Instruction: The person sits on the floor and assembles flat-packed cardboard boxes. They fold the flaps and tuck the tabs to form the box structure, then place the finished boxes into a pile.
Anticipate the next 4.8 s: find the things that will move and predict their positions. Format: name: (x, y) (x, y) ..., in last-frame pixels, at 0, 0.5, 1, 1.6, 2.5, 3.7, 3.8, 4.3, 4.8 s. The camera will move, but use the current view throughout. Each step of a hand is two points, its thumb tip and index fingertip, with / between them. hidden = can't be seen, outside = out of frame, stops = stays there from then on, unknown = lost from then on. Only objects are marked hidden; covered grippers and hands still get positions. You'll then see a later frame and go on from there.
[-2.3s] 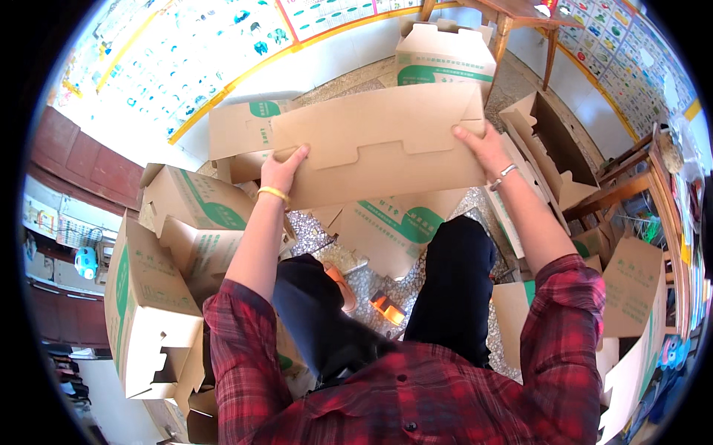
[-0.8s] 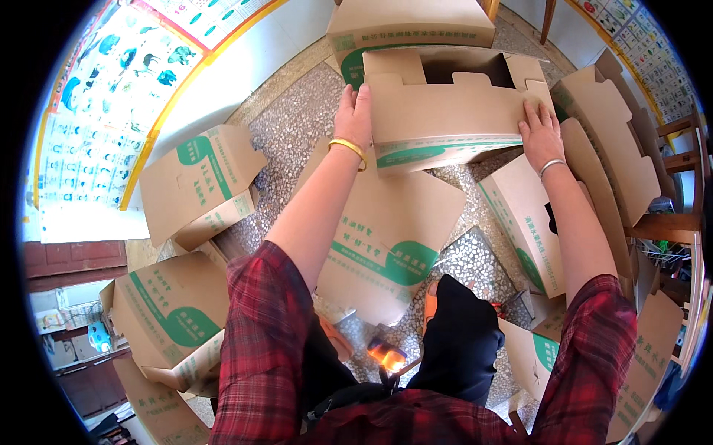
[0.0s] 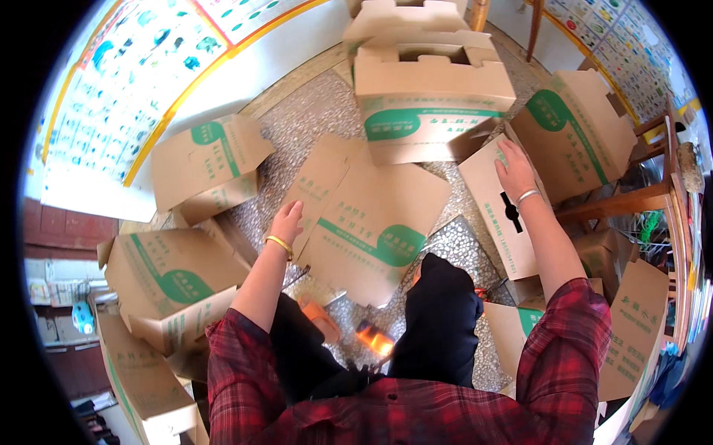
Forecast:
cardboard box with green print: (368, 220) (368, 220) (368, 220) (364, 222) (355, 215) (339, 133) (346, 130) (311, 205) (316, 245)
left hand: (299, 201)/(297, 201) (262, 284)/(270, 278) (271, 287)/(279, 283) (279, 288)/(287, 282) (251, 281)/(255, 273) (179, 303)/(172, 285) (158, 291)/(136, 275) (124, 330)/(122, 314) (240, 337)/(231, 338)
right hand: (498, 162)/(500, 142) (445, 242)/(448, 235) (424, 251)/(426, 256) (413, 243)/(415, 251) (384, 242)/(386, 244) (514, 267)/(492, 244) (548, 292)/(528, 265) (522, 292)/(508, 264) (393, 273)/(392, 237)

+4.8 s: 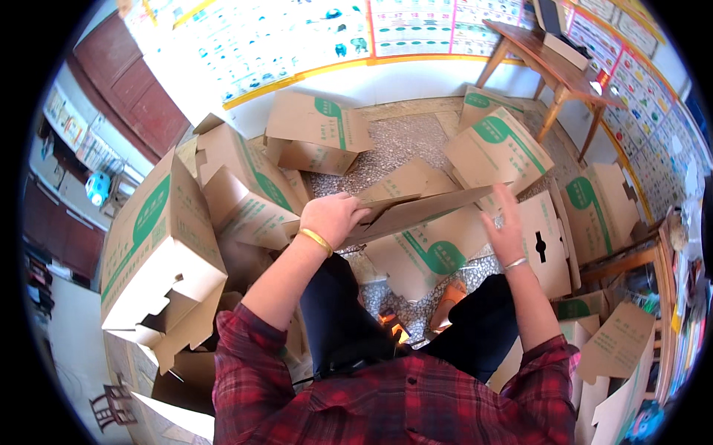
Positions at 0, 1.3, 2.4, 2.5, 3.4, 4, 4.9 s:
cardboard box with green print: (407, 214) (429, 230) (412, 220) (414, 220) (399, 217) (408, 220) (419, 205)
left hand: (365, 212)/(353, 212) (371, 182)/(358, 180) (347, 208)/(319, 197) (353, 214)/(331, 201) (349, 229)/(343, 204) (342, 230)/(336, 205) (342, 215)/(341, 208)
right hand: (485, 215)/(497, 186) (432, 296)/(431, 292) (415, 236)/(420, 229) (418, 238)/(423, 231) (394, 256)/(401, 250) (382, 216)/(391, 214) (431, 158)/(443, 159)

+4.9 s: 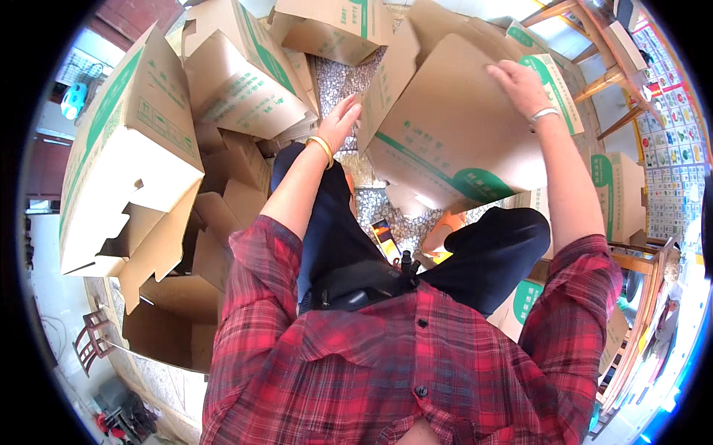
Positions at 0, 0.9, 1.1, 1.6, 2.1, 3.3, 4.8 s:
cardboard box with green print: (457, 117) (471, 88) (464, 76) (454, 56) (430, 107) (447, 135) (443, 139)
left hand: (358, 106)/(353, 98) (304, 85)/(313, 80) (290, 74)/(305, 66) (383, 95)/(383, 84) (370, 132)/(369, 126) (404, 161)/(396, 171) (403, 111)/(394, 137)
right hand: (489, 71)/(497, 76) (611, 124)/(601, 117) (600, 134)/(588, 125) (529, 139)/(525, 137) (512, 150)/(508, 133) (508, 160)/(502, 147) (532, 162)/(518, 154)

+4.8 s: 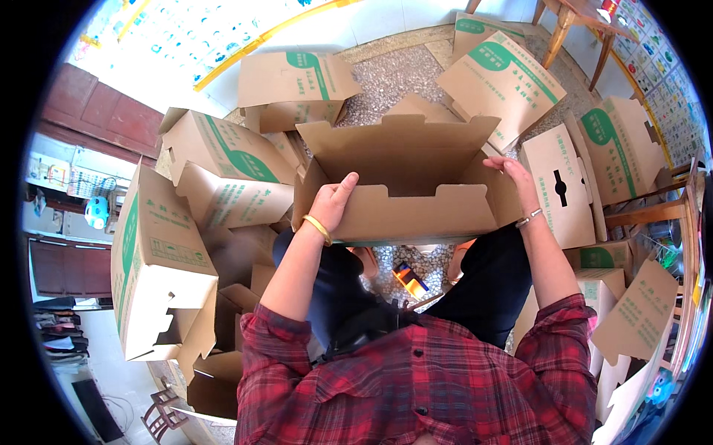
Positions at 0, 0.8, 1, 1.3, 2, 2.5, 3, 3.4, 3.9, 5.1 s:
cardboard box with green print: (403, 184) (410, 183) (408, 183) (410, 182) (420, 183) (405, 179) (404, 190) (399, 198) (388, 199) (396, 209)
left hand: (352, 176)/(359, 199) (366, 187)/(351, 184) (365, 187)/(350, 184) (358, 199)/(349, 202) (344, 200)/(344, 184) (349, 203)/(324, 170) (356, 208)/(332, 174) (350, 201)/(325, 174) (329, 192)/(309, 171) (336, 202)/(333, 189)
right hand: (506, 164)/(492, 161) (495, 166)/(490, 155) (457, 141)/(452, 122) (516, 125)/(518, 103) (528, 164)/(524, 165) (494, 117)/(488, 116) (457, 160)/(447, 141) (448, 164)/(431, 154) (443, 175)/(424, 159) (453, 215)/(432, 186)

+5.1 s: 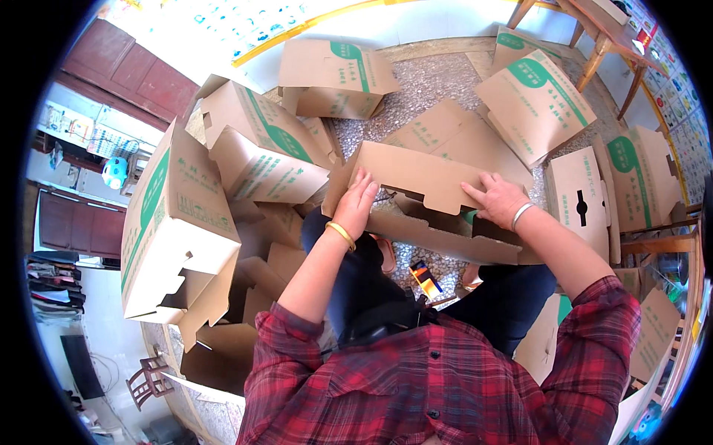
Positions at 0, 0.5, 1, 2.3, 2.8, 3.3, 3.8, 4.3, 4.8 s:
cardboard box with green print: (429, 202) (432, 189) (435, 194) (432, 190) stops
left hand: (373, 186)/(370, 175) (378, 177)/(372, 169) (388, 213)/(382, 177) (349, 202)/(350, 183) (369, 185)/(387, 191) (365, 195)/(382, 186) (375, 193)/(360, 175) (420, 224)/(413, 178) (429, 218)/(419, 182)
right hand: (481, 217)/(465, 185) (481, 188)/(470, 167) (520, 210)/(522, 188) (487, 218)/(486, 202) (515, 203)/(489, 201) (518, 205)/(499, 203) (495, 178)/(501, 160) (495, 186)/(500, 166) (493, 187)/(499, 166)

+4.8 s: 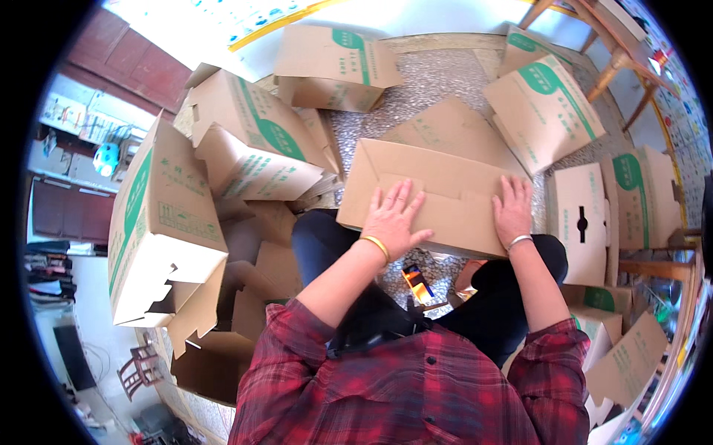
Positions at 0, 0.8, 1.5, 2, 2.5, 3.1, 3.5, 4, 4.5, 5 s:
cardboard box with green print: (435, 198) (437, 209) (448, 191) (443, 204) (437, 215) (433, 211) (429, 190) (591, 131) (681, 204) (644, 203)
left hand: (428, 232)/(420, 192) (368, 210)/(357, 199) (370, 213)/(353, 186) (381, 209)/(364, 199) (416, 247)/(413, 207) (376, 210)/(363, 200) (368, 200)/(340, 171) (450, 110)/(398, 47) (643, 133)/(635, 75) (623, 154)/(622, 113)
right hand: (496, 200)/(505, 179) (501, 238)/(507, 220) (522, 238)/(534, 220) (506, 226)/(514, 212) (498, 228)/(511, 212) (490, 225)/(502, 214) (495, 215)/(502, 209) (636, 216)/(652, 202) (680, 297)/(686, 301) (645, 276)/(648, 283)

